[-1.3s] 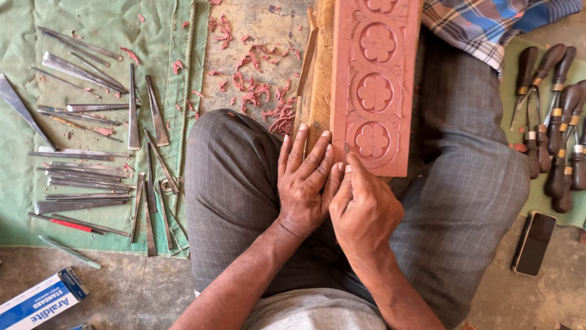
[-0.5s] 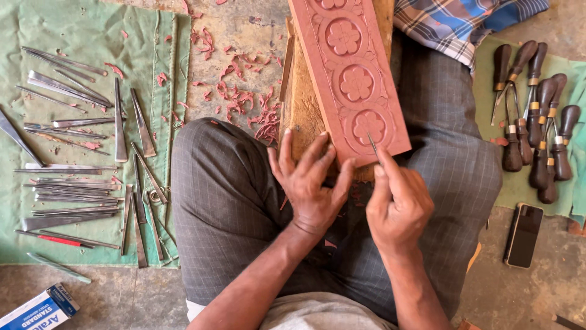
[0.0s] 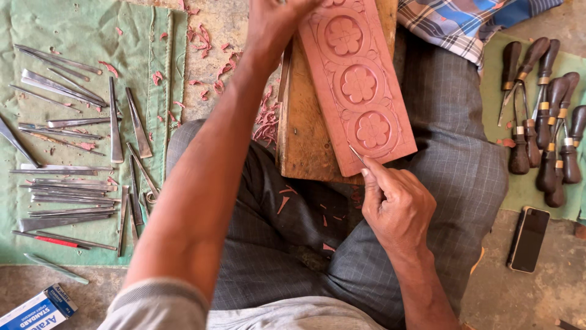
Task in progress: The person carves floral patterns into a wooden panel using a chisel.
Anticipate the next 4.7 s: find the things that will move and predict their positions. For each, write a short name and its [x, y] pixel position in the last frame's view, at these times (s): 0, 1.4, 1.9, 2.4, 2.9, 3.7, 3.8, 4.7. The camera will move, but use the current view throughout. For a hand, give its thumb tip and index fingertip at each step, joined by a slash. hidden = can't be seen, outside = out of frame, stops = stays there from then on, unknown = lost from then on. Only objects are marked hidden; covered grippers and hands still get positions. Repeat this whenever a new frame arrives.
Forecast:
reddish wooden panel with carved flowers: [343, 36] [336, 54] stops
small thin steel carving chisel: [358, 156] [372, 162] [375, 169] [371, 160] [371, 168] [370, 166] [370, 165] [364, 154]
left hand: outside [303, 19]/[294, 10] [302, 21]/[287, 8] [299, 20]/[276, 2] [297, 24]/[271, 1] [298, 24]/outside [299, 21]/outside [299, 24]/outside
right hand: [365, 169]/[367, 157] [375, 167]/[377, 156] [383, 179]/[386, 171] [377, 165]/[377, 154] [378, 177]/[381, 168] [379, 177]/[382, 168] [378, 175]/[381, 168] [369, 161]/[370, 150]

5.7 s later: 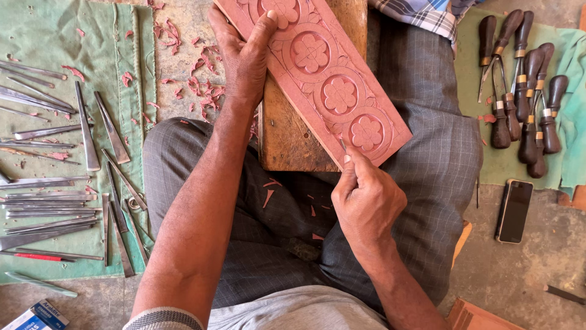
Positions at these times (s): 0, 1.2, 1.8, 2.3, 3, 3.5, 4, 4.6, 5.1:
reddish wooden panel with carved flowers: [309, 52] [308, 53] [309, 54] [308, 52] [314, 57] [324, 62] stops
small thin steel carving chisel: [344, 148] [343, 148] [346, 154] [340, 148] [363, 146] [385, 150] [372, 151] [330, 130] [341, 119]
left hand: [269, 20]/outside [266, 18]/outside [267, 19]/outside [267, 18]/outside [280, 13]/outside [308, 116]/[301, 78] [323, 155]/[318, 145] [335, 177]/[293, 131] [335, 174]/[290, 127]
right hand: [349, 157]/[351, 146] [352, 154]/[351, 144] [357, 162]/[355, 153] [349, 155]/[348, 144] [371, 162]/[371, 146] [394, 160]/[395, 148] [377, 161]/[379, 150] [353, 131]/[339, 126] [358, 112]/[352, 115]

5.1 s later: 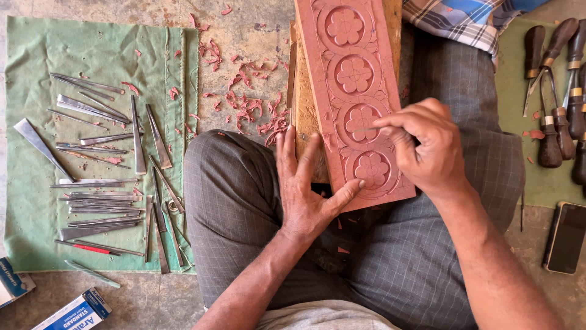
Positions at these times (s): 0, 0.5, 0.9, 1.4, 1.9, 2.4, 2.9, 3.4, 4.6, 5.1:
reddish wooden panel with carved flowers: [353, 74] [355, 73] [354, 72] [351, 75] [350, 74] [350, 76] [349, 79] [351, 76] [311, 172] [311, 173]
small thin steel carving chisel: [368, 129] [362, 137] [367, 138] [351, 149] [352, 149] [346, 151] [370, 144] [363, 130] [268, 149] [267, 148]
left hand: [360, 185]/[316, 136] [327, 150]/[320, 115] [319, 133]/[316, 122] [354, 163]/[316, 130] [350, 159]/[317, 133] [345, 158]/[317, 134] [353, 161]/[319, 139] [360, 189]/[315, 140] [269, 171]/[174, 156] [271, 172]/[177, 156]
right hand: [386, 123]/[379, 126] [372, 134]/[371, 133] [382, 135]/[381, 134] [362, 157]/[365, 151] [366, 149]/[363, 149] [354, 154]/[357, 151] [376, 151]/[379, 143] [375, 137]/[378, 133] [287, 149]/[277, 145] [273, 147]/[272, 147]

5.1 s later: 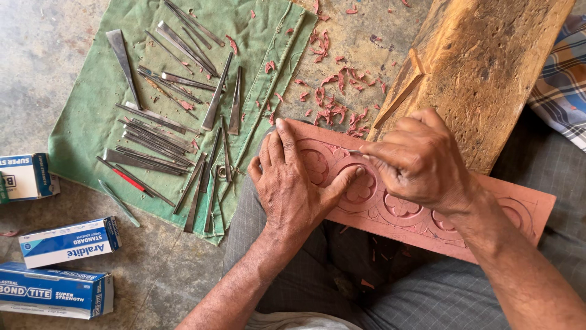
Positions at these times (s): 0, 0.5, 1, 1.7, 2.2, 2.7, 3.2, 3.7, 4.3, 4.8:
reddish wooden panel with carved flowers: [402, 197] [406, 195] [406, 198] [403, 199] [401, 204] [394, 207] stops
small thin steel carving chisel: [359, 153] [376, 148] [371, 153] [394, 145] [456, 171] [444, 219] [439, 182] [438, 182] [440, 197] [439, 192]
left hand: [353, 176]/[278, 122] [334, 148]/[278, 116] [321, 150]/[285, 115] [336, 147]/[285, 115] [343, 121]/[315, 81] [381, 67]/[359, 49] [369, 88]/[355, 57] [372, 86]/[359, 52] [387, 88]/[373, 53] [389, 90]/[373, 51]
right hand: [366, 155]/[365, 154] [397, 149]/[392, 155] [386, 151]/[380, 155] [401, 144]/[401, 145] [457, 168]/[459, 160] [447, 223]/[452, 217] [445, 190]/[453, 186] [445, 193]/[452, 192] [447, 207]/[451, 202] [451, 201]/[447, 202]

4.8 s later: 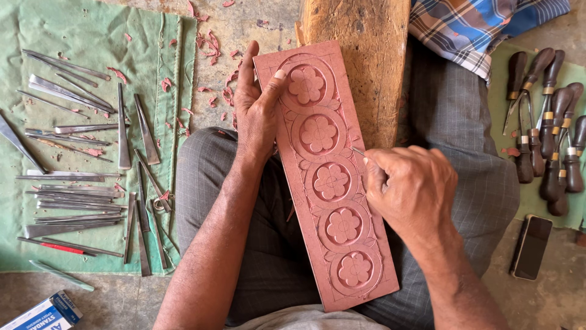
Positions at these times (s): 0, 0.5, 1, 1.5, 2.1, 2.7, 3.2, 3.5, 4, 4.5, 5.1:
small thin steel carving chisel: [361, 153] [357, 151] [364, 162] [357, 154] [356, 150] [352, 149] [378, 151] [367, 156] [352, 151] [350, 141] [348, 199]
left hand: [279, 77]/[253, 44] [280, 77]/[253, 43] [292, 75]/[242, 41] [282, 76]/[259, 43] [281, 75]/[262, 46] [282, 76]/[264, 50] [337, 150]/[313, 81] [344, 117]/[339, 126] [277, 96]/[240, 73] [290, 113]/[282, 91] [311, 168]/[268, 121]
right hand: [374, 157]/[371, 158] [364, 155]/[364, 152] [373, 172]/[374, 162] [366, 161]/[363, 154] [364, 161]/[366, 145] [357, 162]/[358, 147] [380, 165]/[382, 151] [372, 170]/[374, 158] [357, 164]/[358, 151] [355, 155]/[357, 142] [354, 219]/[355, 201]

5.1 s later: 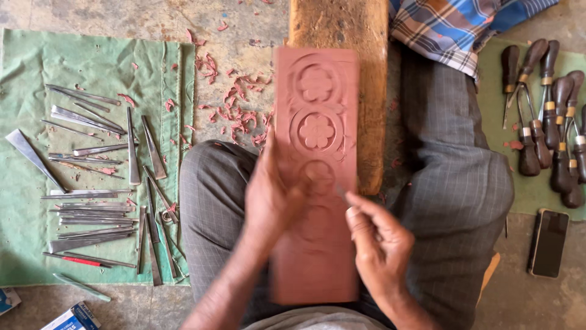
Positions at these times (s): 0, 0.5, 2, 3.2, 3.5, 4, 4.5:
reddish wooden panel with carved flowers: [316, 178] [279, 162] [295, 128] [319, 120] stops
small thin steel carving chisel: [344, 195] [384, 156] [359, 184] [337, 165] [340, 168] [338, 165] [343, 166]
left hand: [307, 168]/[263, 126] [284, 156]/[277, 123] [193, 107]/[135, 105] [232, 70]/[196, 60] stops
right hand: [351, 214]/[351, 197] [392, 168]/[393, 157] [368, 193]/[368, 182] [344, 170]/[345, 162] [352, 177]/[350, 170] [348, 174]/[345, 166] [356, 174]/[355, 167]

